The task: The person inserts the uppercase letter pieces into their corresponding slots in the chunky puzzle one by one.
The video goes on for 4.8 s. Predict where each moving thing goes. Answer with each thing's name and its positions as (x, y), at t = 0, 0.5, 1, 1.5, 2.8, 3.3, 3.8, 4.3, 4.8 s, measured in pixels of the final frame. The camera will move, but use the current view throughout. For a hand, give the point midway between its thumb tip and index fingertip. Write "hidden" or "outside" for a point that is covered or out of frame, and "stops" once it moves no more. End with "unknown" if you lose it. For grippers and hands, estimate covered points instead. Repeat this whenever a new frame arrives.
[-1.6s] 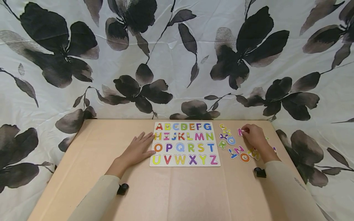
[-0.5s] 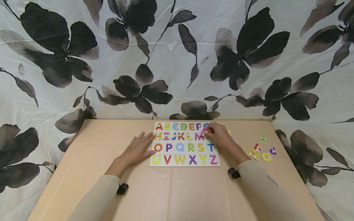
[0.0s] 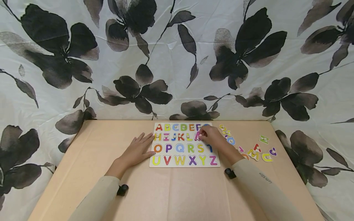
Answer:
green letter N piece: (264, 140) (264, 140) (264, 140) (264, 140) (263, 139) (257, 136) (243, 134) (224, 132) (210, 134)
right hand: (199, 136) (197, 137) (199, 136) (221, 132) (265, 139) (260, 135) (245, 134) (226, 134) (212, 135)

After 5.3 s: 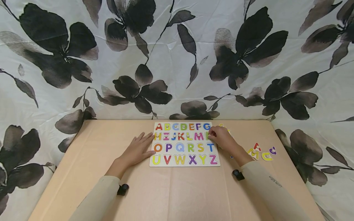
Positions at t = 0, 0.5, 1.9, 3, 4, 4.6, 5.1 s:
orange letter O piece: (244, 158) (244, 158) (244, 158) (241, 154) (211, 146) (177, 147) (162, 147)
right hand: (208, 137) (207, 137) (243, 144) (241, 156) (210, 147) (175, 148) (159, 148)

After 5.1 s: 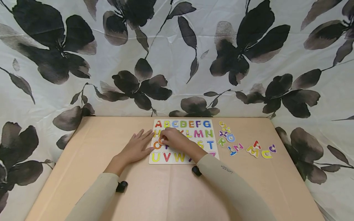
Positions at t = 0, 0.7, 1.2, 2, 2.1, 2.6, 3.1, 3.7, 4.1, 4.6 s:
orange letter O piece: (163, 141) (157, 145) stops
purple letter P piece: (272, 149) (272, 149) (272, 149) (272, 149) (272, 149) (272, 149) (272, 149) (276, 152) (272, 148) (247, 142)
right hand: (159, 141) (154, 145) (159, 144) (207, 141) (214, 141) (251, 141) (272, 147) (274, 152) (270, 147) (246, 143)

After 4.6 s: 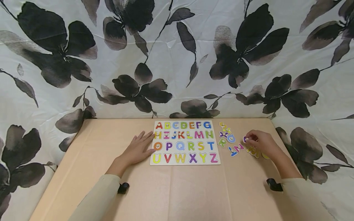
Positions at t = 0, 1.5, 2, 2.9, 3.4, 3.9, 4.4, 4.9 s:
purple letter P piece: (246, 139) (173, 143) (167, 147) stops
right hand: (246, 141) (172, 144) (166, 147) (175, 145) (203, 142) (229, 143) (230, 143) (225, 143)

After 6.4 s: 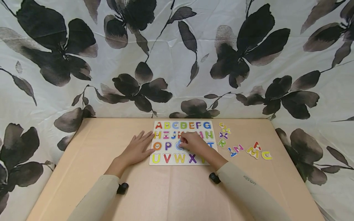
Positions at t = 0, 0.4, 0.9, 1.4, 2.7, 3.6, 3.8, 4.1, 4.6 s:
green letter R piece: (222, 144) (222, 144) (222, 144) hidden (221, 141) (194, 142) (191, 144) stops
right hand: (179, 146) (178, 146) (177, 146) (197, 140) (221, 141) (193, 143) (191, 144) (188, 146) (188, 146)

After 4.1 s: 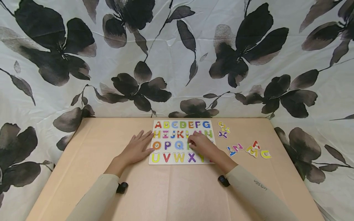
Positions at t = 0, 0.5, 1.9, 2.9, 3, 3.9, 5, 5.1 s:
yellow letter S piece: (221, 125) (221, 125) (222, 125) (214, 132) (211, 135) (200, 147) stops
right hand: (188, 145) (187, 146) (221, 125) (213, 134) (211, 136) (198, 149) (220, 142) (224, 142)

